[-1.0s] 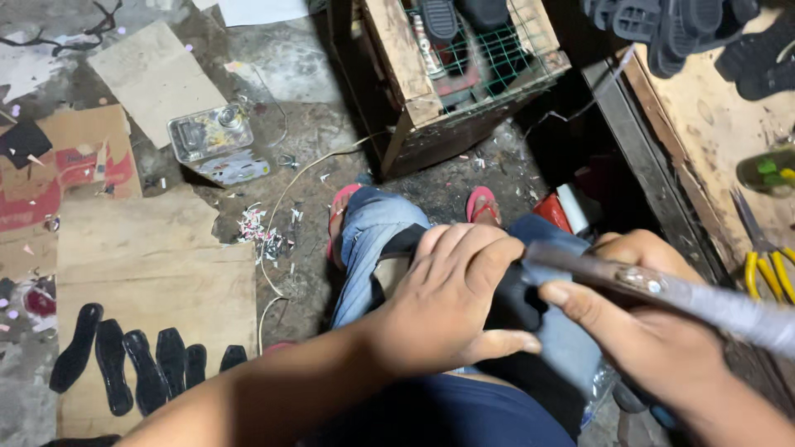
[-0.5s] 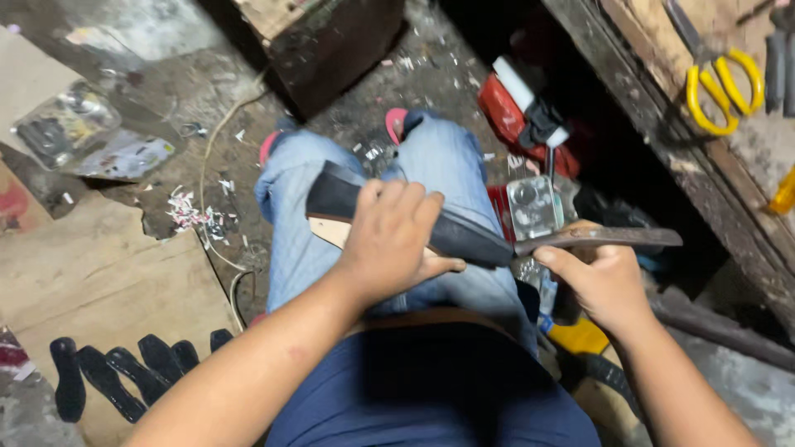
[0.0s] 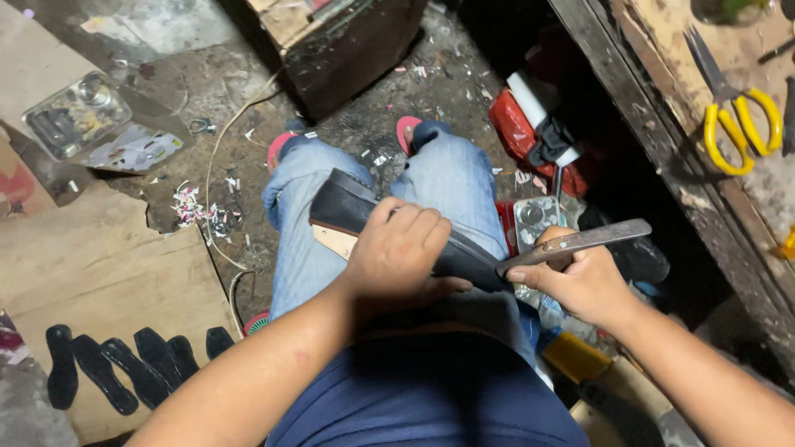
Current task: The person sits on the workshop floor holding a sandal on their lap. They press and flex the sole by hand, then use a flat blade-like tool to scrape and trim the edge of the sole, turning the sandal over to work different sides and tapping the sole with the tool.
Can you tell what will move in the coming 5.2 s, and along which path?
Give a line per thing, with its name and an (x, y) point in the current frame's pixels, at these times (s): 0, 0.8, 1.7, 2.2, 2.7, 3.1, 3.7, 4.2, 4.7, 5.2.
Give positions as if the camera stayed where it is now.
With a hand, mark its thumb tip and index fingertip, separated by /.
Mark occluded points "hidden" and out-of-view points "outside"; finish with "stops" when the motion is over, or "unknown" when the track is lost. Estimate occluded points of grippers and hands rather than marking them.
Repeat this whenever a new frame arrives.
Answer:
black sandal with brown strap: (429, 242) (426, 251) (411, 248) (415, 252) (412, 247) (434, 261) (438, 253) (429, 271) (441, 264) (465, 269)
flat metal blade-like cobbler's tool: (571, 245) (532, 234) (505, 185) (495, 187) (474, 171) (503, 217) (516, 217) (490, 236) (508, 217) (527, 239)
left hand: (467, 290)/(442, 237) (411, 253)/(404, 213) (380, 183)/(362, 168) (379, 182)/(362, 167) (368, 176)/(366, 163) (414, 260)/(382, 186) (385, 157)/(400, 186) (391, 181)/(396, 207) (380, 153)/(415, 184) (404, 171)/(419, 196)
right hand: (517, 280)/(534, 275) (473, 275)/(506, 267) (460, 241)/(474, 236) (446, 228)/(461, 219) (419, 209)/(442, 202) (449, 231)/(489, 224) (451, 216)/(493, 217) (431, 242)/(455, 222) (440, 229)/(488, 220) (461, 242)/(503, 237)

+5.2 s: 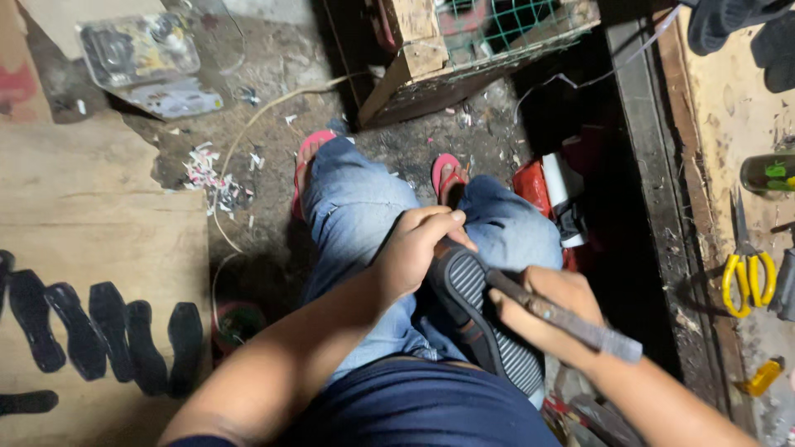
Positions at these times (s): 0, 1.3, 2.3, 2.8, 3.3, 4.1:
black sandal with brown strap: (487, 323) (509, 290) (507, 248) (528, 293) (525, 349) (453, 286)
flat metal blade-like cobbler's tool: (556, 315) (669, 300) (635, 329) (613, 386) (596, 390) (594, 344)
left hand: (455, 215)/(461, 242) (533, 331)/(510, 231) (500, 282)/(529, 194) (513, 318)/(545, 231) (510, 333)/(549, 247) (463, 321)/(490, 241)
right hand: (493, 299)/(532, 306) (586, 289)/(585, 278) (541, 279)/(598, 296) (550, 318)/(602, 321) (580, 356)/(596, 323) (505, 311)/(549, 315)

